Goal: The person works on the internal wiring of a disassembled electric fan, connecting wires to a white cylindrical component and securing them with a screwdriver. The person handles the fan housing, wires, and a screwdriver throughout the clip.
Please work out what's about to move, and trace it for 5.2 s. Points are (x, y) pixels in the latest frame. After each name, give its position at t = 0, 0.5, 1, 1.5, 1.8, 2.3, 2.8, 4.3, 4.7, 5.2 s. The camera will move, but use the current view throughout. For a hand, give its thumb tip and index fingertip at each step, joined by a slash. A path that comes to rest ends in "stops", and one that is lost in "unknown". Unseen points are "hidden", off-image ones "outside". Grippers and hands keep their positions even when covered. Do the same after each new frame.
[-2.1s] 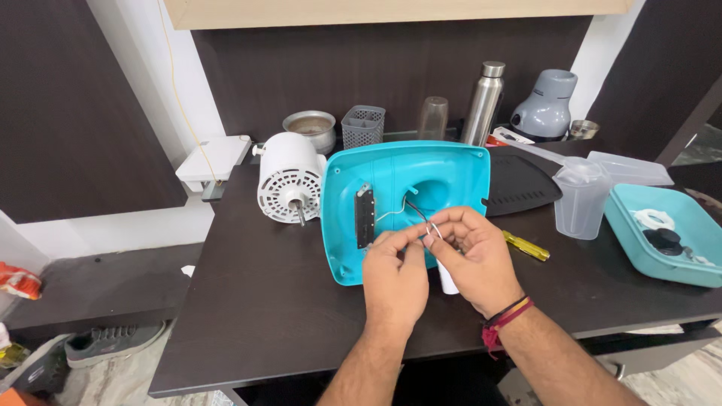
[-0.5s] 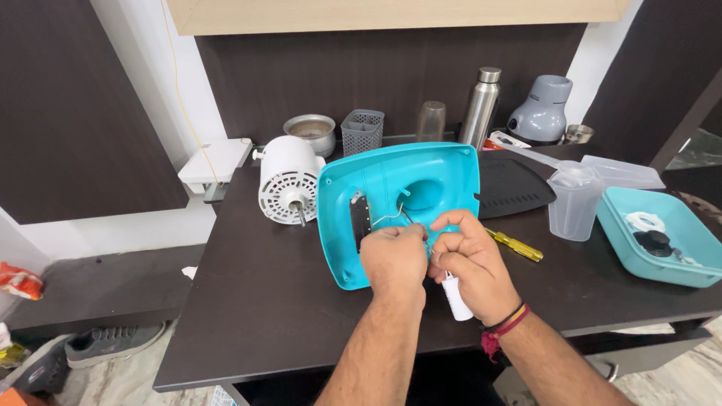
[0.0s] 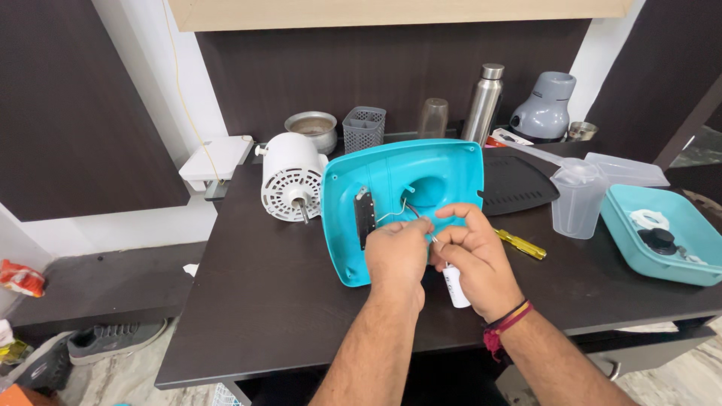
teal fan housing with attached white motor: (403, 209) (362, 198) (379, 207) (383, 208) stops
white cylindrical capacitor with leads: (456, 286) (477, 283) (460, 262) (445, 266) (430, 268) (405, 268) (371, 270) stops
left hand: (425, 221)/(429, 231) (407, 218)/(410, 235) (416, 226)/(424, 251) (408, 232)/(414, 252) (447, 265)/(429, 242) (420, 270)/(416, 248) (389, 263)/(385, 258) stops
right hand: (440, 249)/(437, 217) (472, 235)/(471, 215) (452, 229)/(463, 219) (438, 241)/(440, 229) (446, 242)/(453, 215) (437, 252)/(434, 233) (427, 264)/(422, 251) (433, 247)/(423, 244) (433, 251)/(427, 252) (419, 259)/(415, 257)

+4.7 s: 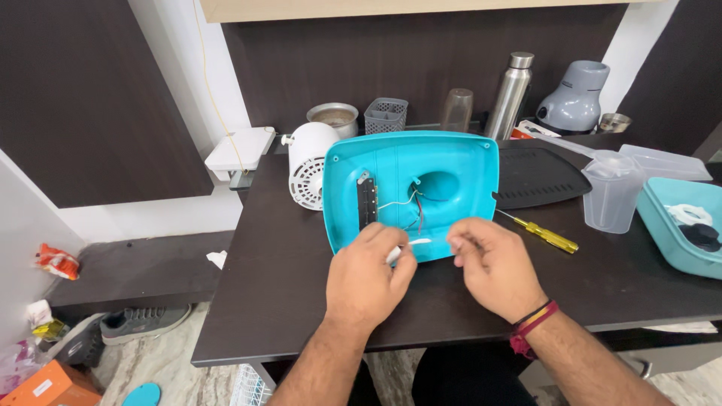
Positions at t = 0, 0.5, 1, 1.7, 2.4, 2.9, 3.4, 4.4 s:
white cylindrical capacitor with leads: (394, 255) (395, 257) (403, 264) (415, 266) (434, 268) stops
left hand: (408, 248)/(404, 245) (411, 250)/(407, 247) (422, 261)/(418, 252) (392, 243)/(397, 221) (420, 268)/(417, 216) (413, 274)/(419, 216) (433, 239)/(439, 224) (422, 225)/(428, 216)
right hand: (458, 241)/(452, 242) (443, 249)/(439, 246) (440, 251)/(436, 248) (449, 251)/(452, 252) (434, 258)/(430, 227) (438, 239)/(437, 228) (442, 239)/(446, 233) (439, 240)/(434, 220)

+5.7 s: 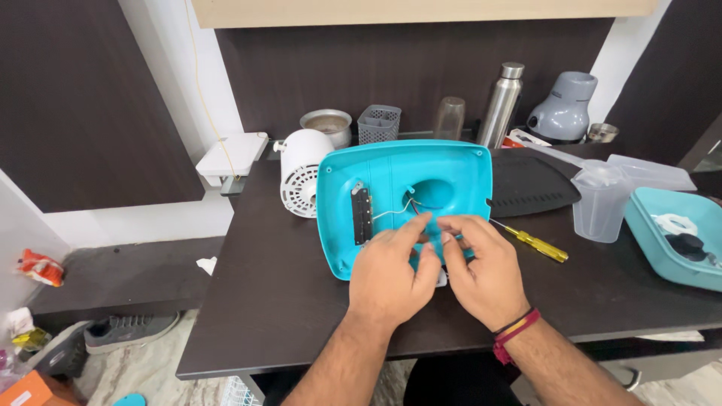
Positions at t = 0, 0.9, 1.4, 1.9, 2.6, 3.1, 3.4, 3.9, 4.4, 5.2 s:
left hand: (431, 247)/(429, 214) (416, 239)/(401, 222) (417, 238)/(404, 213) (418, 240)/(404, 214) (365, 234)/(344, 209) (367, 225)/(351, 213) (366, 228)/(350, 223) (364, 228)/(351, 225) (403, 247)/(391, 218) (389, 237)/(384, 241)
right hand: (445, 237)/(441, 222) (416, 258)/(411, 208) (412, 205)/(415, 201) (427, 220)/(434, 224) (409, 238)/(407, 220) (383, 221)/(379, 206) (384, 223)/(382, 222) (393, 219)/(392, 212) (417, 237)/(414, 226) (416, 243)/(413, 236)

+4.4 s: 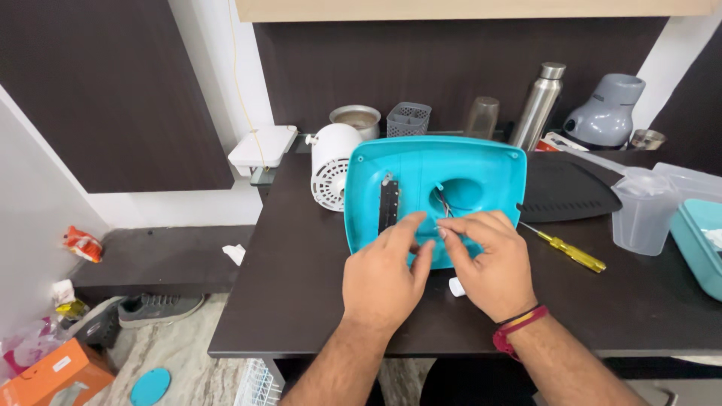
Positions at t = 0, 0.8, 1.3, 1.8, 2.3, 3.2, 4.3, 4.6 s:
left hand: (431, 245)/(421, 215) (417, 234)/(412, 238) (425, 239)/(424, 242) (423, 232)/(409, 255) (419, 242)/(423, 241) (427, 245)/(423, 231) (428, 243)/(426, 237) (414, 232)/(414, 231)
right hand: (445, 235)/(443, 224) (444, 241)/(441, 234) (437, 248)/(437, 241) stops

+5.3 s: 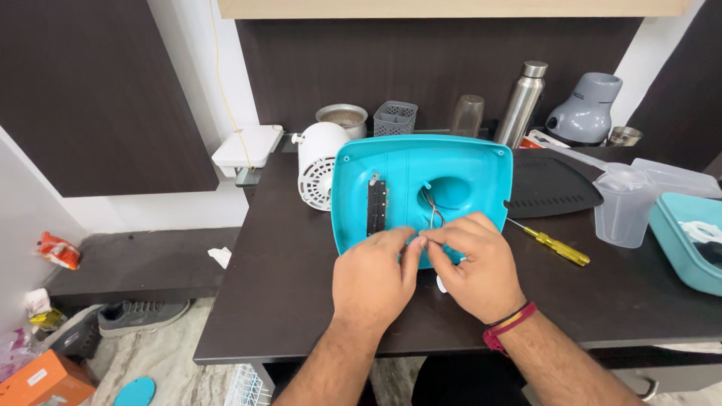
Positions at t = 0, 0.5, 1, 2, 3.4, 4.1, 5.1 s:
white cylindrical capacitor with leads: (442, 284) (442, 284) (442, 284) (441, 267) (422, 243) stops
left hand: (418, 240)/(412, 240) (417, 239)/(414, 240) (423, 248)/(417, 225) (455, 278)/(442, 237) (420, 248)/(416, 247) (425, 251)/(421, 246) (416, 253)/(418, 248)
right hand: (429, 244)/(426, 235) (427, 243)/(423, 234) (513, 248)/(510, 239) (467, 252)/(466, 247) (449, 241)/(447, 241) (443, 252)/(441, 219) (446, 245)/(449, 238)

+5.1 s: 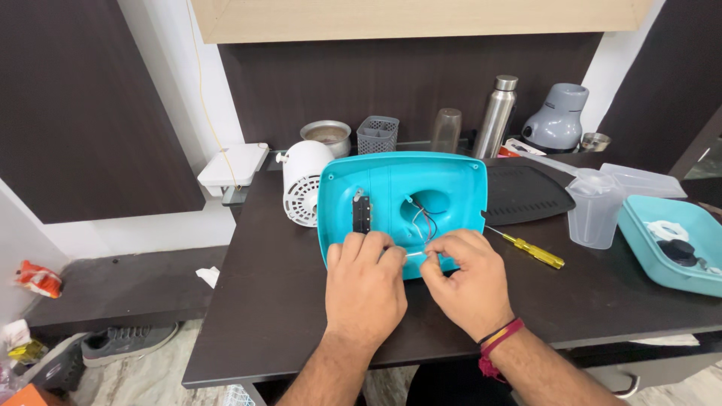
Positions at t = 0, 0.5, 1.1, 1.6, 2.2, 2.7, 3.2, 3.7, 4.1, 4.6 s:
white cylindrical capacitor with leads: (403, 257) (401, 253) (396, 254) (400, 258) (402, 261) (387, 251) (397, 257) stops
left hand: (400, 264)/(402, 259) (396, 259)/(398, 259) (389, 263)/(394, 256) (400, 264)/(401, 260) (397, 271)/(404, 260) (381, 263)/(388, 255) (397, 262)/(399, 259) (397, 261)/(398, 257) (404, 262)/(404, 260) (405, 256)/(400, 257)
right hand: (429, 255)/(431, 249) (445, 247)/(449, 246) (446, 244)/(445, 241) (428, 259)/(425, 251) (430, 262)/(434, 257) (451, 252)/(451, 254) (419, 265)/(421, 242) (460, 242)/(461, 242) (504, 246)/(542, 208) (457, 246)/(458, 240)

